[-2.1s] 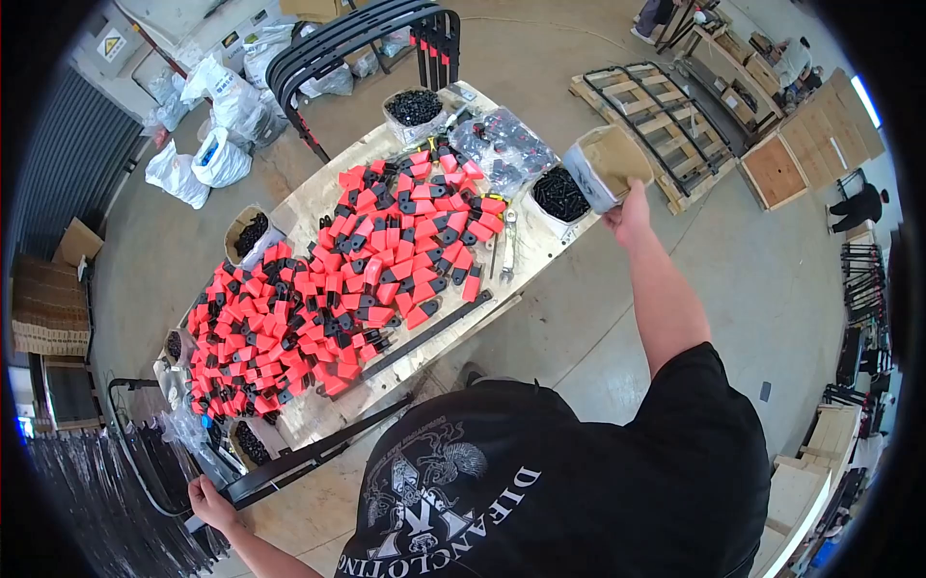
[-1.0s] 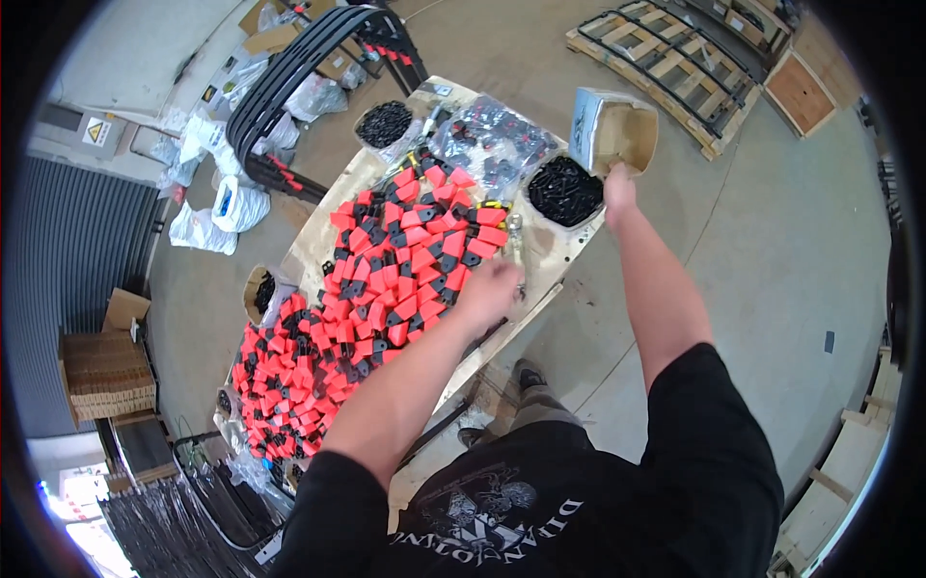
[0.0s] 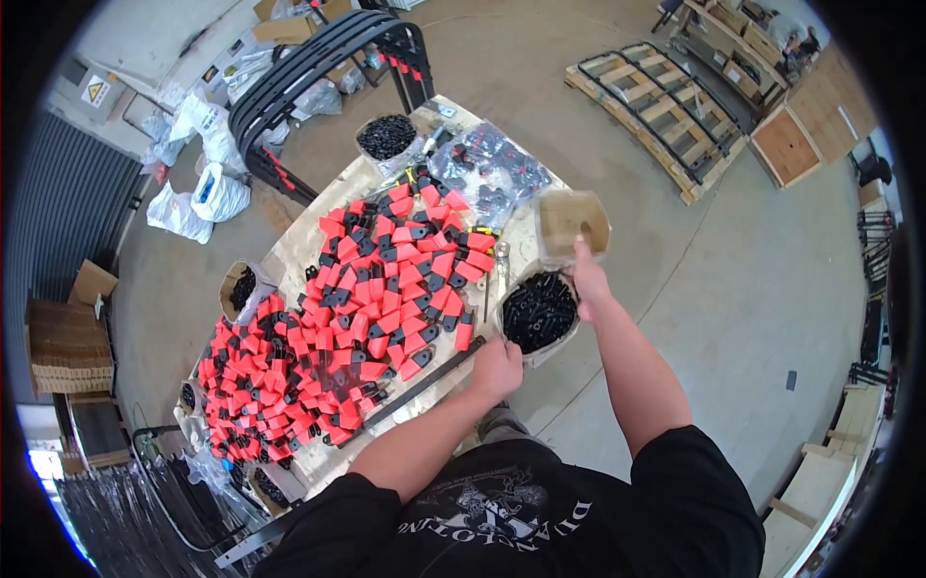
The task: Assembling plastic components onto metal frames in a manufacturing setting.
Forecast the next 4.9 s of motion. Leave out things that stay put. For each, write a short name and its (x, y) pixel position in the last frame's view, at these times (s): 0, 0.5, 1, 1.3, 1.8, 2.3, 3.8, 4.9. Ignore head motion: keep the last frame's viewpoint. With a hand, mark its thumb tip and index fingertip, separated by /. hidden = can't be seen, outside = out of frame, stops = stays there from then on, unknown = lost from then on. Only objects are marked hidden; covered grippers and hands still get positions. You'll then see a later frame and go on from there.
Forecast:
rounded box full of black bolts: (538, 312) (445, 396) (311, 455) (291, 475) (310, 477) stops
black U-shaped metal frame: (268, 535) (268, 535) (268, 535) (268, 535) (268, 535) (268, 535) (265, 511) (247, 529)
left hand: (511, 342)/(507, 353) (425, 427)/(426, 430) (345, 471)/(358, 473) (326, 462)/(335, 457) (337, 458)/(340, 452) (334, 437)/(348, 426) (223, 540)/(227, 546) (226, 544)/(229, 548)
right hand: (581, 239)/(561, 258) (466, 331)/(453, 340) (275, 419)/(290, 425) (264, 485)/(270, 470) (304, 485)/(297, 487) (300, 454)/(293, 446) (334, 510)/(357, 496) (325, 459)/(321, 446)

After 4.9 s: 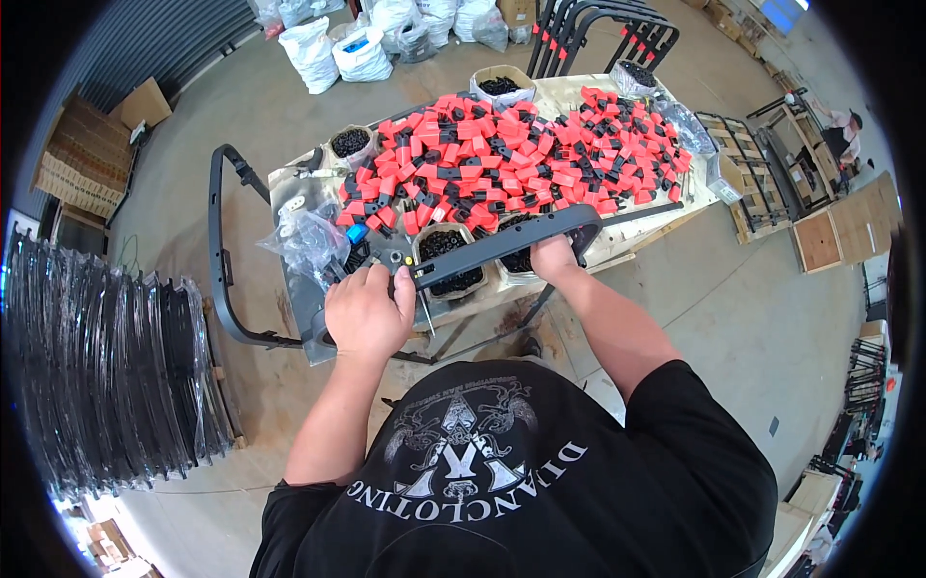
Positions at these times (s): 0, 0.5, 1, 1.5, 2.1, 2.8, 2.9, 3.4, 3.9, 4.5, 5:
red and black plastic latch: hidden hidden hidden hidden hidden hidden hidden hidden (458, 281) (448, 280) (563, 327)
handful of black bolts: hidden hidden (550, 300) hidden hidden hidden hidden hidden hidden (612, 327) (582, 337)
left hand: (401, 273)/(385, 290) (392, 274)/(381, 289) (438, 347)/(435, 338) (463, 259)/(454, 251) (452, 252)/(449, 255) (463, 242)/(453, 229) (451, 234)/(439, 221) (437, 220)/(415, 204) (431, 253)/(448, 246) (470, 286)/(463, 282) (568, 342)/(567, 322)
right hand: (536, 246)/(530, 235) (539, 244)/(534, 229) (537, 275)/(539, 289) (581, 301)/(583, 309) (606, 318)/(608, 322) (578, 298)/(592, 320) (580, 301)/(594, 323) (612, 323)/(616, 340) (598, 304)/(609, 317) (604, 309)/(608, 319) (591, 303)/(563, 318)

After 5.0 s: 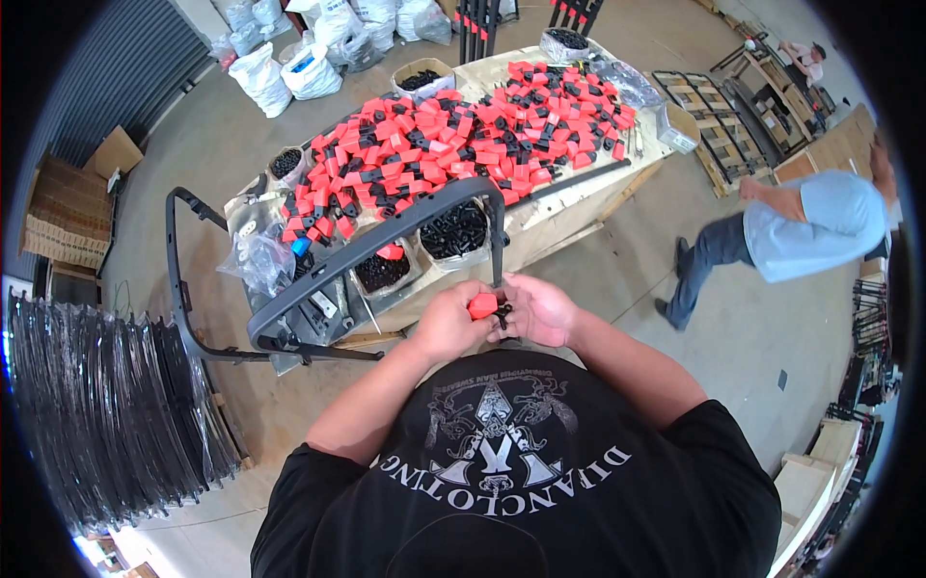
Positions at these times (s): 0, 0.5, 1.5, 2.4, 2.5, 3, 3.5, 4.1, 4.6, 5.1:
red and black plastic latch: (483, 305) (470, 314) (499, 286) (504, 268) (506, 267) (506, 266) (506, 264) (501, 261) (505, 242) (505, 242)
handful of black bolts: (503, 312) (501, 330) (539, 285) (533, 252) (531, 252) (527, 247) (529, 247) (524, 258) (519, 267) hidden
left hand: (491, 319)/(487, 299) (484, 326)/(477, 311) (501, 291)/(498, 285) (516, 263)/(509, 256) (515, 261)/(511, 255) (516, 265)/(514, 255) (514, 260)/(512, 253) (508, 264)/(506, 262) (517, 275)/(513, 258) (505, 271)/(500, 258)
right hand: (507, 276)/(482, 296) (491, 307)/(481, 319) (522, 267)/(526, 279) (519, 235)/(521, 244) (515, 234)/(518, 244) (512, 230)/(515, 239) (512, 231)/(518, 240) (504, 226)/(513, 251) (519, 222)/(498, 257) (507, 262)/(502, 269)

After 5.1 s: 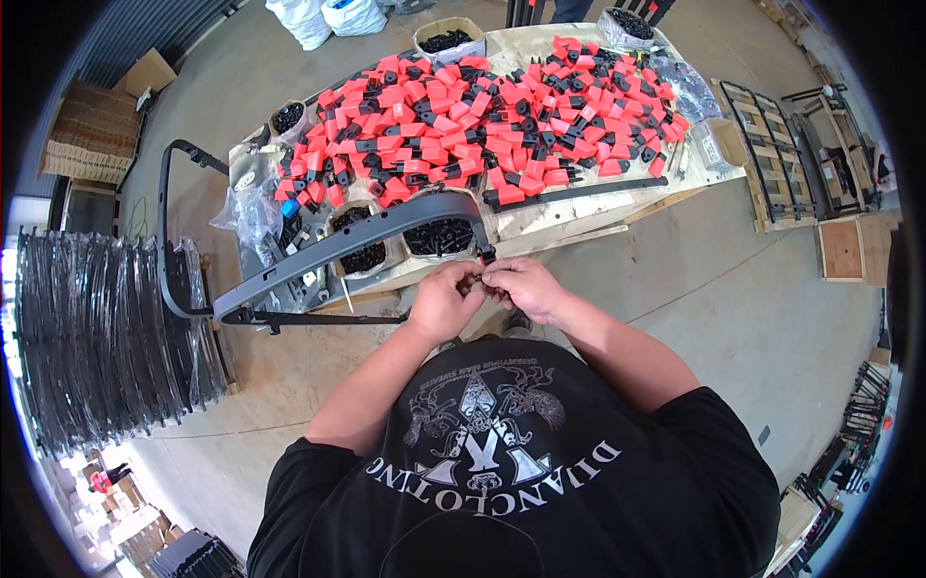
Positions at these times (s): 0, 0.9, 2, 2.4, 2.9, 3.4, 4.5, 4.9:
left hand: (479, 289)/(478, 272) (471, 244)/(474, 266) (475, 248)/(473, 263) (475, 259)/(473, 256) (472, 256)/(478, 262) (473, 249)/(479, 264) (371, 214)/(360, 218) (361, 346)/(370, 341)
right hand: (485, 278)/(481, 281) (494, 257)/(502, 249) (493, 256)/(502, 250) (492, 256)/(502, 251) (493, 257)/(503, 253) (493, 254)/(503, 249) (514, 308)/(515, 316) (361, 317)/(349, 327)

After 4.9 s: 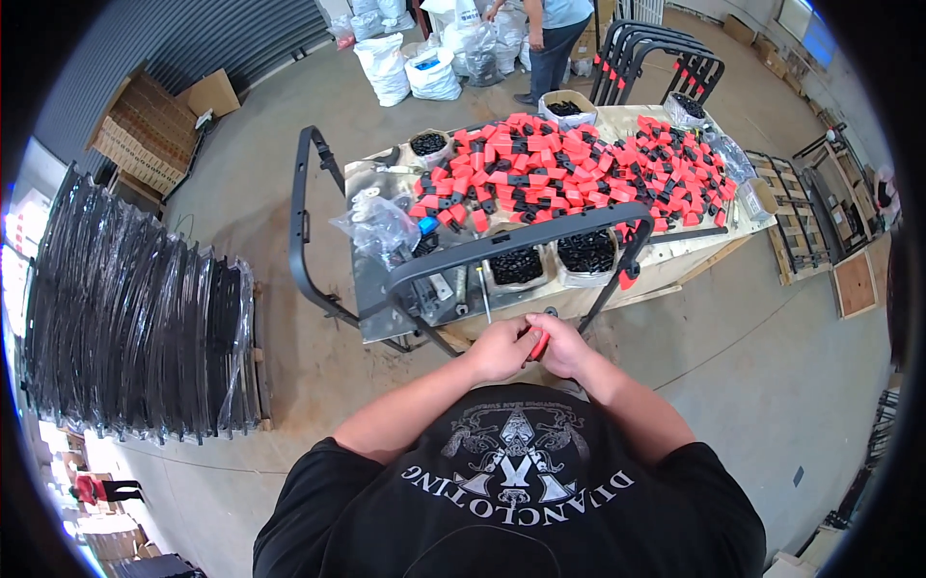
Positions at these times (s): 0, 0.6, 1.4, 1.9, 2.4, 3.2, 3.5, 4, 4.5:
red and black plastic latch: (537, 345) (461, 362) (425, 344) (427, 347) (427, 348) (428, 347) (422, 336) stops
left hand: (541, 338)/(540, 338) (450, 385)/(451, 367) (399, 342)/(403, 337) (399, 337)/(407, 334) (410, 330)/(414, 338) (413, 341)/(408, 330) (418, 346)/(409, 334) (450, 364)/(450, 348) (461, 350)/(458, 341)
right hand: (536, 314)/(517, 327) (468, 338)/(445, 353) (420, 363)/(427, 353) (420, 359)/(425, 352) (421, 352)/(422, 348) (425, 345)/(423, 346) (442, 329)/(441, 335) (447, 320)/(435, 338) (469, 336)/(461, 347)

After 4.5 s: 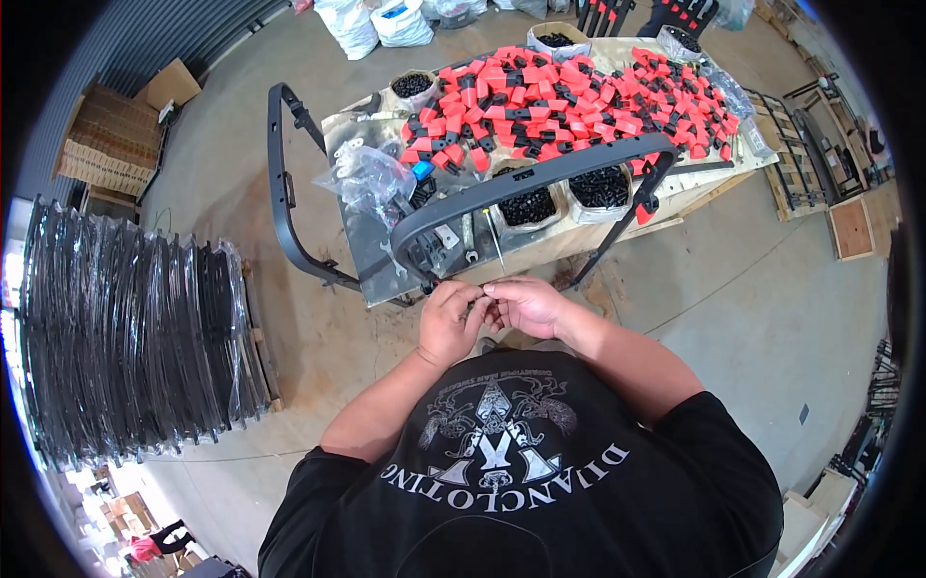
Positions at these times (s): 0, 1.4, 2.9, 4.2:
square box of black fasteners: (557, 42) (557, 42) (601, 21) (758, 146)
left hand: (484, 303)/(480, 293) (533, 97)/(531, 98) (558, 93)/(554, 92) (541, 89)/(539, 91)
right hand: (491, 287)/(482, 300) (627, 272)/(625, 275) (613, 46)/(609, 56) (744, 183)/(742, 190)

